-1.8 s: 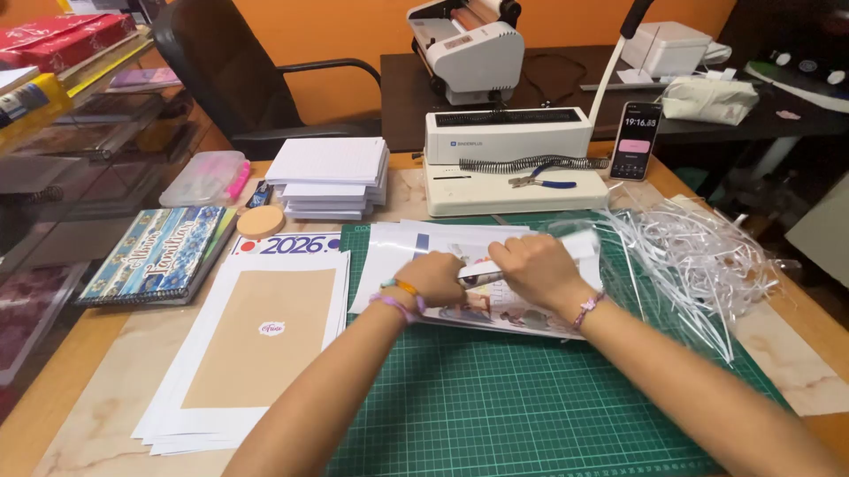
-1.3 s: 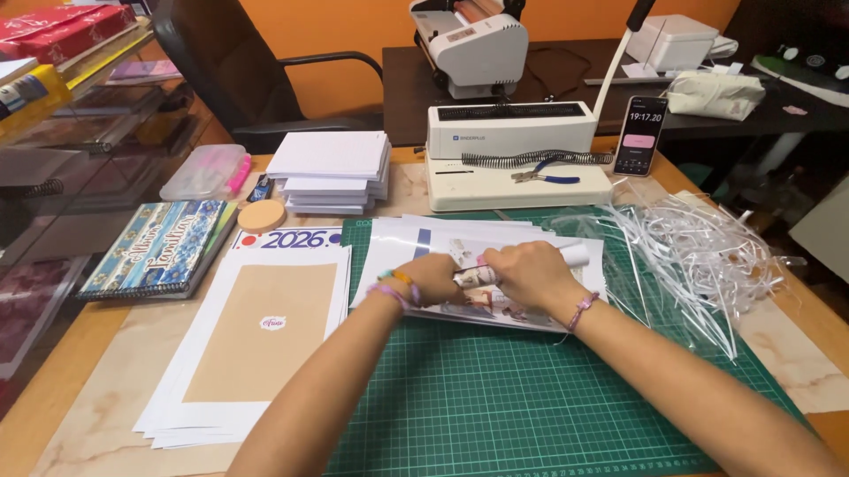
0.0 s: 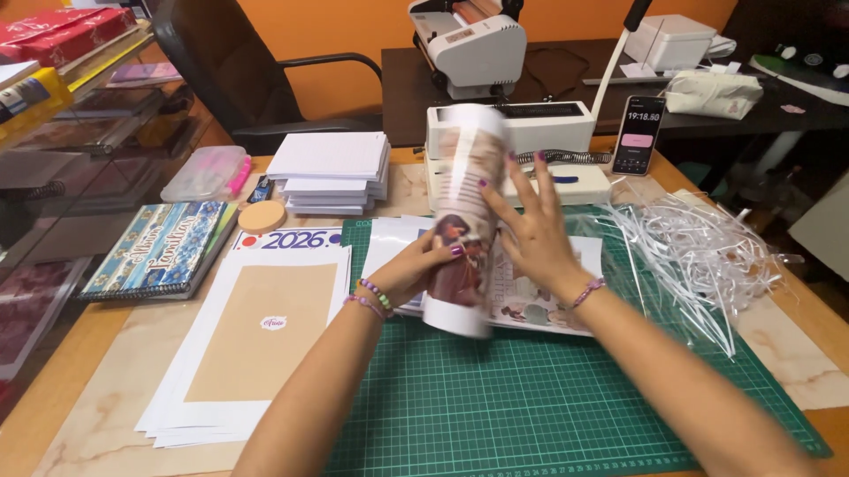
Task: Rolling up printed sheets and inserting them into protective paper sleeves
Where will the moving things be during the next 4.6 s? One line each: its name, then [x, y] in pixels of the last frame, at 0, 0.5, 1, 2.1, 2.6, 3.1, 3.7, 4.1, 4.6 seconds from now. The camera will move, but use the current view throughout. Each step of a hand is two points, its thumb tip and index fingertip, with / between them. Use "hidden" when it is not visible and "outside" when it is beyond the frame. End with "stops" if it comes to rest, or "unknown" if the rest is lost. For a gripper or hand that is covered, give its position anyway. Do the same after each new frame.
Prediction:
printed sheet with woman reading illustration: [466, 221] [471, 222] [362, 274] [274, 337] stops
printed sheet with pastel Talita illustration: [513, 294] [513, 294] [513, 294] [513, 294] [519, 274] [523, 207] [505, 135] [464, 264] [463, 276]
left hand: [470, 247]/[466, 226] [423, 236]/[409, 222] [324, 274]/[319, 234] [341, 288]/[310, 253] [467, 311]/[464, 307] [433, 243]/[438, 241] [499, 283]/[511, 251] [452, 298]/[460, 284] [437, 308]/[437, 309]
right hand: [503, 226]/[482, 190] [508, 226]/[518, 196] [417, 261]/[416, 233] [471, 320]/[464, 292] [481, 317]/[477, 322] [552, 207]/[560, 226] [570, 209]/[563, 181] [476, 314]/[456, 302] [523, 319]/[509, 315]

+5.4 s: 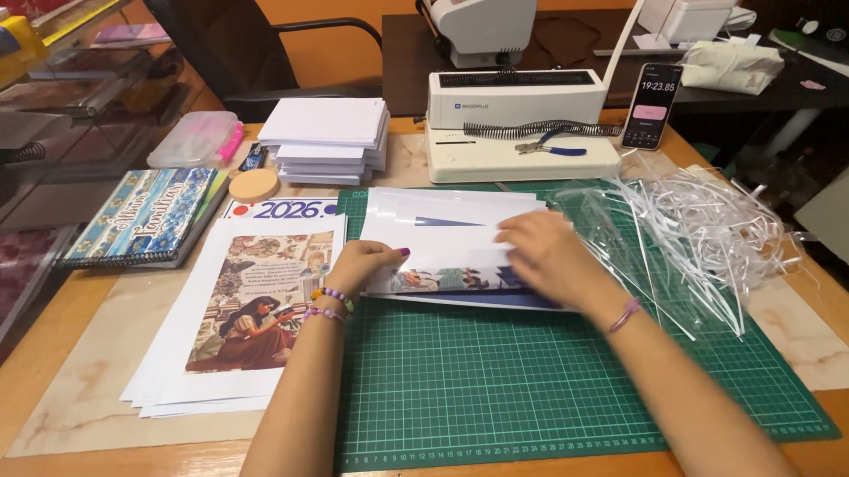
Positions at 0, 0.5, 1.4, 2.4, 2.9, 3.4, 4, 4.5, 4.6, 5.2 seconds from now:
printed sheet with pastel Talita illustration: [458, 262] [464, 260] [465, 270] [484, 263] [481, 254] [480, 255] [476, 241] [474, 256] [476, 259] [478, 268]
left hand: [407, 260]/[404, 265] [415, 246]/[399, 212] [439, 277]/[446, 259] [459, 277]/[471, 250] [466, 276]/[466, 241] [462, 281]/[460, 250] [451, 260]/[452, 227] [451, 270]/[451, 252] [454, 275]/[458, 251] [479, 297]/[462, 267]
right hand: [508, 260]/[495, 244] [472, 290]/[455, 257] [480, 289]/[463, 264] [495, 290]/[471, 259] [496, 283]/[478, 234] [500, 280]/[476, 237] [488, 270]/[474, 220] [486, 276]/[483, 245] [488, 277]/[493, 253] [475, 280]/[493, 268]

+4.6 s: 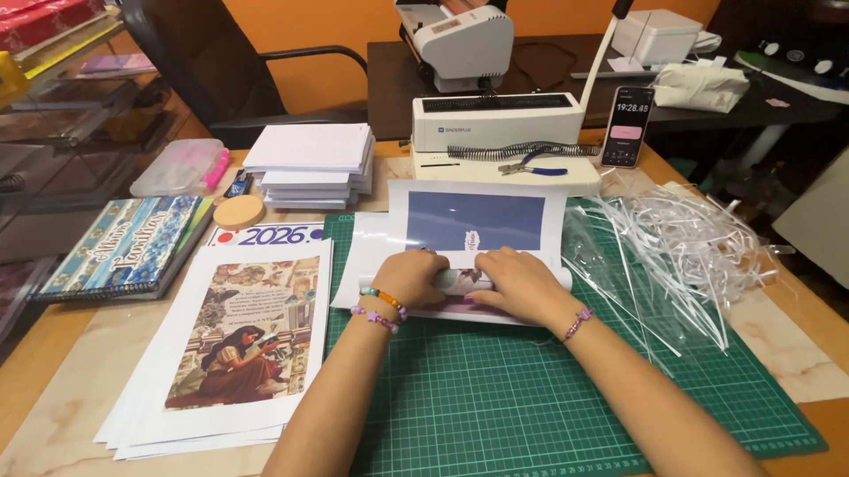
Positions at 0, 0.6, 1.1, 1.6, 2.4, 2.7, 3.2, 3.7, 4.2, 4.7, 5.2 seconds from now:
printed sheet with pastel Talita illustration: [463, 280] [465, 289] [461, 285] [457, 292] [465, 290] [468, 285] [469, 275] [469, 274] [470, 267] [473, 265] [470, 253]
left hand: [441, 296]/[445, 272] [466, 318]/[449, 288] [442, 316]/[425, 285] [449, 303]/[423, 296] [457, 314]/[455, 281] [456, 308]/[455, 273] [462, 301]/[456, 273] [469, 312]/[464, 260] [453, 298]/[452, 255] [452, 289]/[447, 265] [445, 279]/[437, 262]
right hand: [475, 298]/[480, 273] [462, 301]/[480, 288] [476, 303]/[484, 280] [462, 287]/[486, 289] [466, 285]/[479, 277] [486, 308]/[465, 265] [491, 294]/[471, 258] [478, 306]/[461, 251] [482, 294]/[466, 248] [493, 282]/[474, 244] [493, 255]/[479, 238]

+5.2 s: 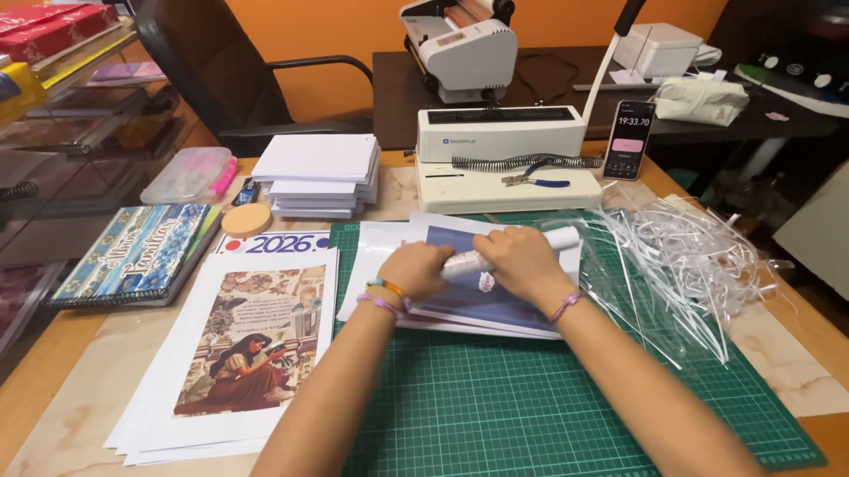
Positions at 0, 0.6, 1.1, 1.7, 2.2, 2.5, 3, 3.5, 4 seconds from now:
printed sheet with pastel Talita illustration: [474, 261] [472, 266] [475, 272] [482, 267] [480, 252] [483, 216] [502, 203] [453, 251] [392, 257]
left hand: [448, 286]/[441, 269] [451, 293]/[450, 285] [446, 283]/[444, 275] [453, 269]/[448, 259] [430, 287]/[432, 267] [440, 280]/[434, 230] [461, 231]/[448, 224] [423, 250]/[398, 216] [341, 259]/[336, 220]
right hand: [496, 263]/[483, 246] [497, 258]/[485, 250] [494, 279]/[492, 267] [504, 291]/[497, 269] [511, 256]/[500, 232] [511, 231]/[494, 187] [507, 202]/[508, 192] [503, 238]/[510, 205] [473, 247]/[470, 214]

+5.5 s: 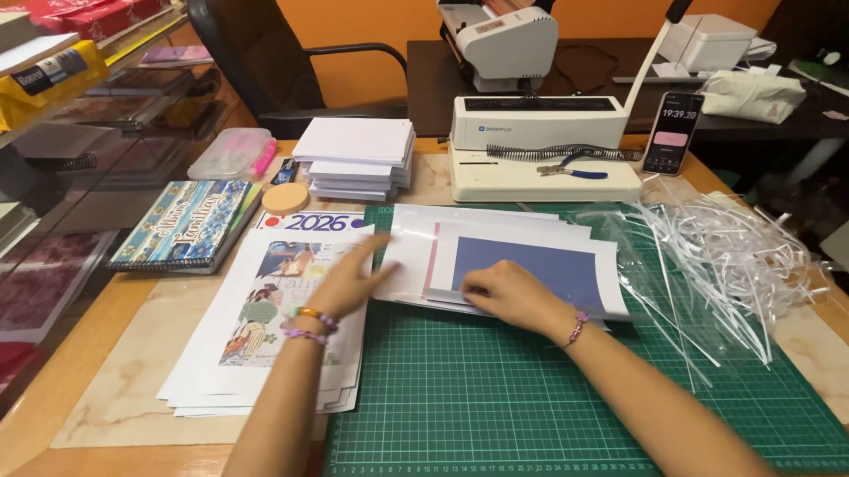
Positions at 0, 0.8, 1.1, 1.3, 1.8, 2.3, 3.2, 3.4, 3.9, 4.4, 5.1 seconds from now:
printed sheet with blue rectangle: [525, 274] [534, 161] [509, 182] [519, 130] [493, 266] [503, 280] [511, 285] [512, 282] [519, 281] [512, 267] [510, 279]
left hand: [401, 267]/[396, 239] [478, 243]/[495, 227] [542, 289]/[544, 241] [493, 236]/[544, 208] [465, 312]/[474, 308] [474, 278]/[488, 255] [490, 306]/[493, 277] [496, 302]/[496, 281] [495, 304]/[498, 283] [495, 295]/[496, 258] [488, 311]/[487, 278]
right hand: [470, 298]/[462, 294] [527, 193]/[566, 159] [555, 198]/[553, 172] [577, 189]/[564, 162] [521, 322]/[509, 318] [533, 276]/[531, 283] [524, 305]/[514, 277] [520, 299]/[506, 272] [524, 312]/[501, 278] [529, 288]/[501, 246] [523, 309]/[501, 245]

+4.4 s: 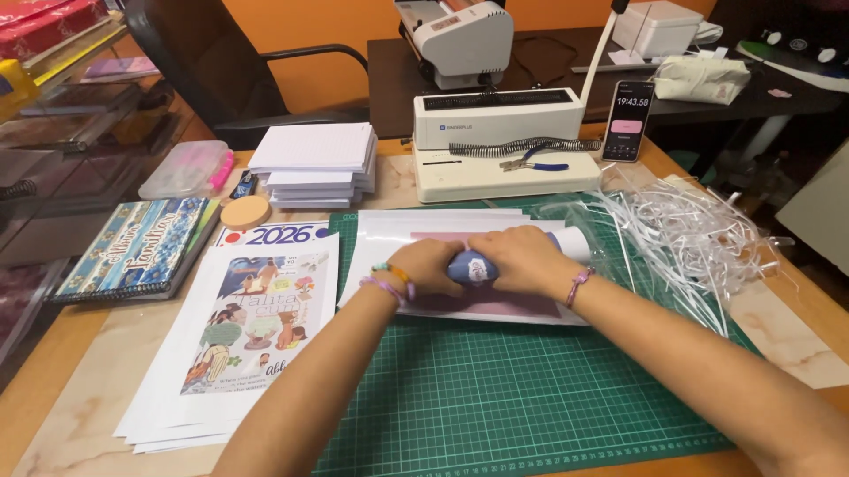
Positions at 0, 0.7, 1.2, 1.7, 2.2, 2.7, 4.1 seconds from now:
printed sheet with blue rectangle: [474, 268] [471, 277] [476, 268] [477, 256] [479, 267] [482, 270] [448, 216]
left hand: [464, 294]/[464, 257] [458, 312]/[456, 277] [467, 309]/[468, 272] [454, 288]/[459, 246] [439, 257]/[448, 251] [458, 287]/[452, 278] [386, 229]/[384, 209]
right hand: [498, 284]/[467, 245] [491, 307]/[465, 244] [507, 289]/[474, 242] [497, 286]/[484, 239] [503, 301]/[480, 264] [517, 278]/[502, 261] [522, 214]/[517, 184]

